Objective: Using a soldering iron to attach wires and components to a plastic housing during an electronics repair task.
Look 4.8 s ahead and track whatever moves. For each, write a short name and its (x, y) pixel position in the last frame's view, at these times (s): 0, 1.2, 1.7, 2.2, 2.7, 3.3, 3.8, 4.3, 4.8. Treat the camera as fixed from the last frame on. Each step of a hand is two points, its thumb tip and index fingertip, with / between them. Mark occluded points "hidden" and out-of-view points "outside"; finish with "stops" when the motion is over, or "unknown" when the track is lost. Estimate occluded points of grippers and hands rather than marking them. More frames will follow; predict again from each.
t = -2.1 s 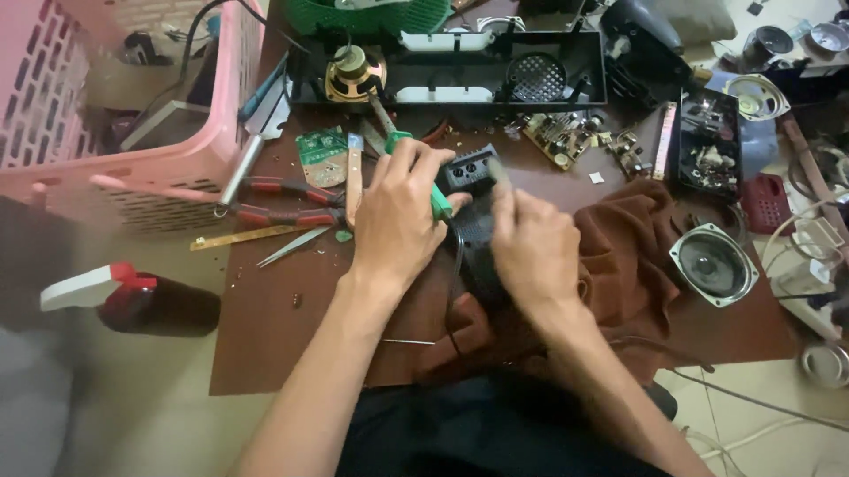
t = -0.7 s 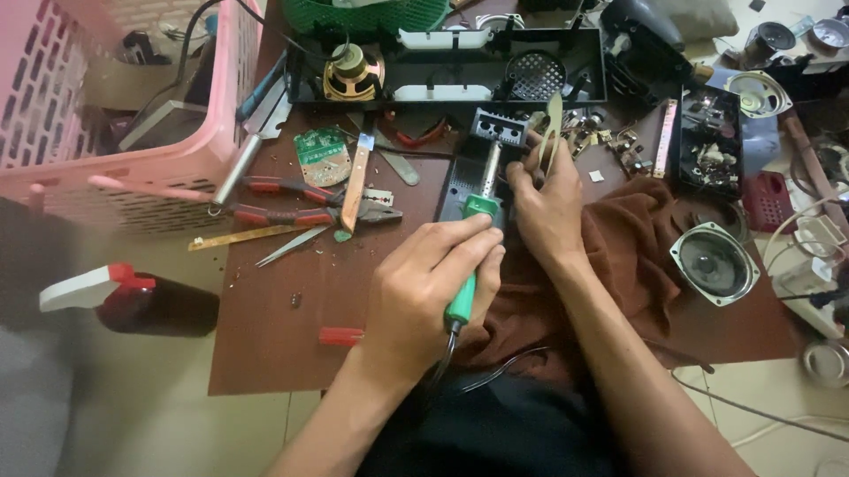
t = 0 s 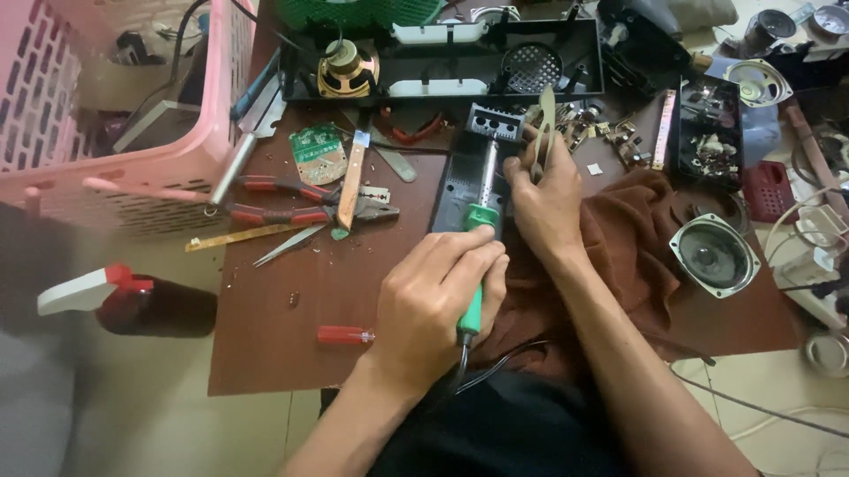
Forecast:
green soldering iron: (480, 231) (479, 229) (481, 233) (446, 210) (478, 230) (483, 228) (487, 228) (481, 239) (484, 231)
left hand: (498, 252)/(501, 247) (504, 249)/(497, 227) (505, 241)/(499, 236) (479, 216)/(462, 201) (502, 236)/(498, 234) (508, 230)/(501, 235) (509, 232)/(503, 236) (510, 251)/(498, 244) (513, 243)/(501, 237)
right hand: (515, 162)/(530, 169) (515, 162)/(530, 168) (516, 162)/(520, 150) (514, 158)/(526, 160) (516, 155)/(531, 163) (515, 156)/(530, 164) stops

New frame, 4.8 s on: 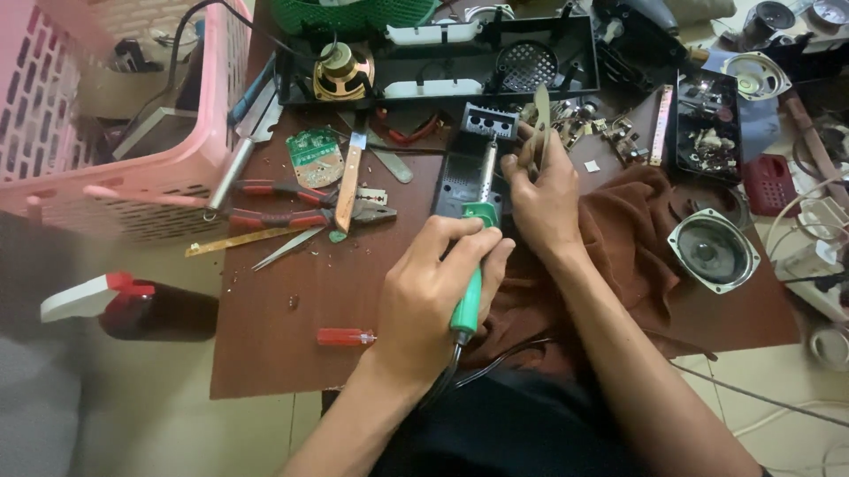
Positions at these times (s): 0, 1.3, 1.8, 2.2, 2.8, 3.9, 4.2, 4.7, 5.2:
left hand: (507, 242)/(494, 236) (511, 236)/(502, 245) (511, 236)/(504, 236) (512, 236)/(504, 238) (515, 240)/(506, 250) (500, 244)/(495, 246) (507, 249)/(494, 244) (513, 245)/(505, 243) (514, 243)/(508, 248)

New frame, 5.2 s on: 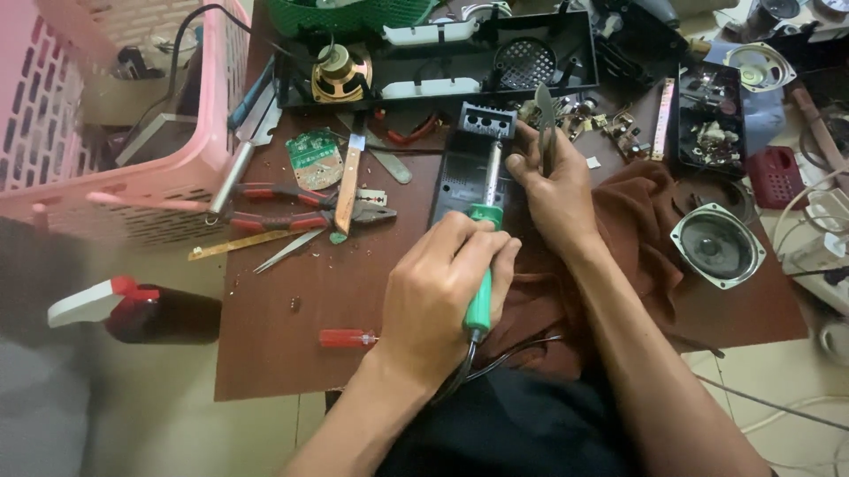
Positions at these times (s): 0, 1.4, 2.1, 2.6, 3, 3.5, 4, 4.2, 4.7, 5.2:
green soldering iron: (486, 228) (398, 136) stops
black plastic housing: (472, 176) (468, 214) (462, 213) stops
flat metal tweezers: (544, 125) (481, 153) (468, 166) (463, 163) (462, 161) (465, 160) (489, 151) (463, 162) (481, 156) (462, 163)
left hand: (511, 240)/(504, 245) (434, 182)/(437, 138) (430, 178)/(438, 134) (431, 180)/(440, 132) (430, 178)/(439, 131) (429, 182)/(438, 133) (427, 184)/(436, 136) (429, 184)/(438, 136) (430, 182)/(437, 136) (431, 177)/(440, 132)
right hand: (512, 159)/(538, 166) (479, 166)/(490, 184) (465, 188)/(480, 189) (463, 189)/(473, 192) (465, 189)/(471, 191) (460, 184)/(467, 186) (489, 171)/(487, 179) (460, 186)/(465, 190) (477, 170)/(482, 187) (467, 187)/(475, 194)

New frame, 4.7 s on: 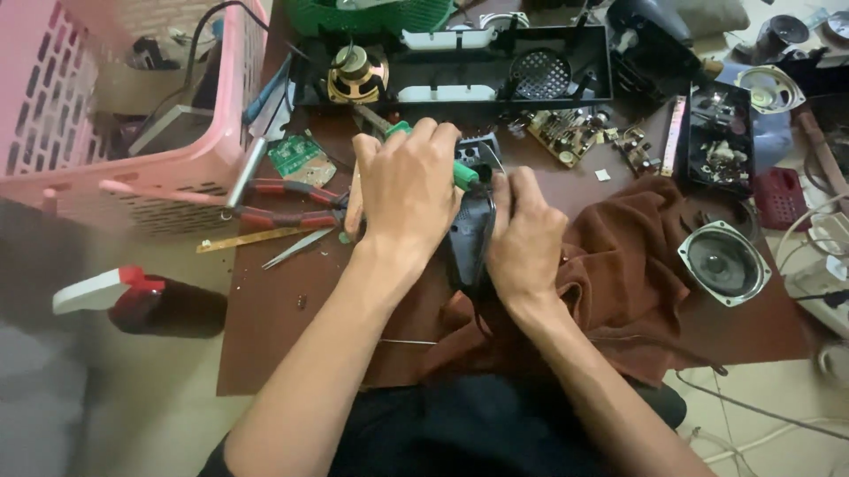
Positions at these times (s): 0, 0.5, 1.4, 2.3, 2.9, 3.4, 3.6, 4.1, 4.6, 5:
green soldering iron: (410, 140) (410, 138) (526, 215) (522, 226) (522, 229) (522, 228) (515, 224) (518, 225) stops
black plastic housing: (474, 215) (472, 215) (499, 172) stops
flat metal tweezers: (495, 163) (475, 169) (571, 123) (570, 131) (569, 133) (566, 136) (566, 138) (571, 141) stops
left hand: (441, 186)/(451, 141) (443, 182)/(455, 138) (550, 236)/(543, 207) (536, 246)/(543, 233) (537, 246)/(543, 235) (537, 247)/(543, 237) (528, 240)/(535, 228) (534, 242)/(541, 232) stops
right hand: (491, 176)/(494, 194) (479, 193)/(486, 201) (535, 162)/(560, 164) (530, 162)/(542, 128) (538, 165)/(559, 170) (539, 163)/(559, 170) (538, 165)/(563, 172) (536, 164)/(566, 172) (537, 163)/(561, 172) (539, 166)/(569, 174)

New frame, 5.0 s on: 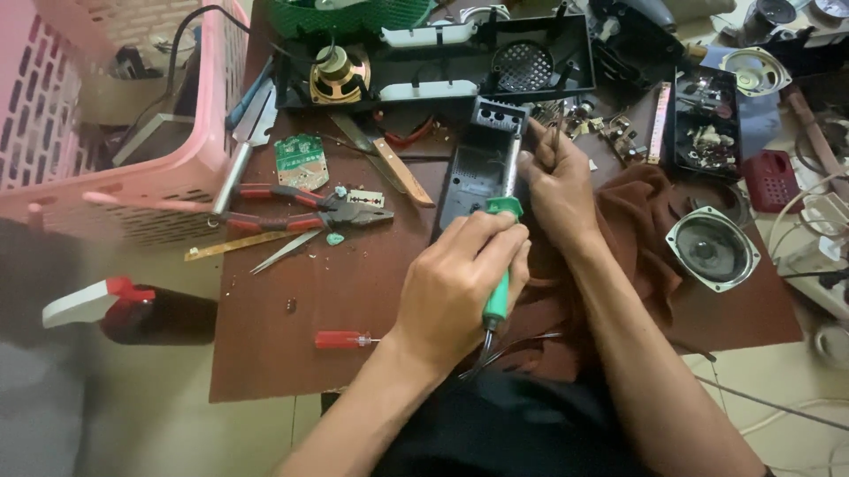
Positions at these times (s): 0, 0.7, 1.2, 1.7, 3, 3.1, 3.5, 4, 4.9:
green soldering iron: (503, 223) (497, 223) (499, 224) (501, 222) (382, 140) stops
black plastic housing: (480, 172) (480, 173) (481, 172) (481, 171) (471, 223) stops
flat metal tweezers: (557, 133) (557, 132) (557, 134) (558, 133) (496, 151) (484, 166) (499, 168) (469, 180) (492, 170)
left hand: (519, 241)/(523, 232) (511, 244)/(518, 239) (514, 242)/(520, 236) (518, 244)/(522, 240) (457, 193)/(434, 153) stops
right hand: (522, 160)/(552, 166) (520, 159)/(550, 167) (522, 159)/(551, 163) (522, 156)/(544, 162) (486, 168)/(490, 192) (475, 177)/(489, 201) (501, 175)/(511, 206) (461, 181)/(479, 212) (485, 182)/(496, 212)

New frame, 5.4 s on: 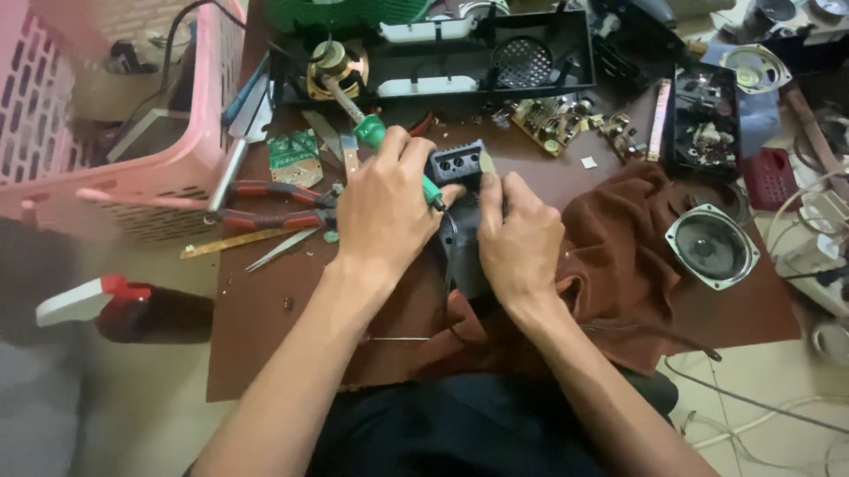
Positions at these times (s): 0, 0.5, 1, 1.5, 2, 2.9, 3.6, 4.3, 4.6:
green soldering iron: (381, 140) (380, 140) (378, 141) (381, 141) (381, 146) (383, 151) (382, 155) (380, 166) (368, 194)
flat metal tweezers: (488, 170) (454, 182) (481, 172) (478, 173) (492, 164) (483, 170) (501, 159) (562, 133) hidden
left hand: (452, 195)/(429, 154) (444, 194)/(427, 154) (450, 198)/(426, 155) (460, 199)/(430, 155) (460, 200)/(431, 158) (456, 201)/(428, 160) (458, 202)/(428, 162) (455, 202)/(427, 157) (422, 191)/(426, 169)
right hand: (485, 179)/(495, 212) (447, 191)/(467, 219) (469, 181)/(488, 208) (469, 180)/(488, 207) (486, 171)/(505, 203) (471, 178)/(492, 204) (498, 167)/(507, 196) (558, 143)/(532, 200) (448, 166)/(483, 185)

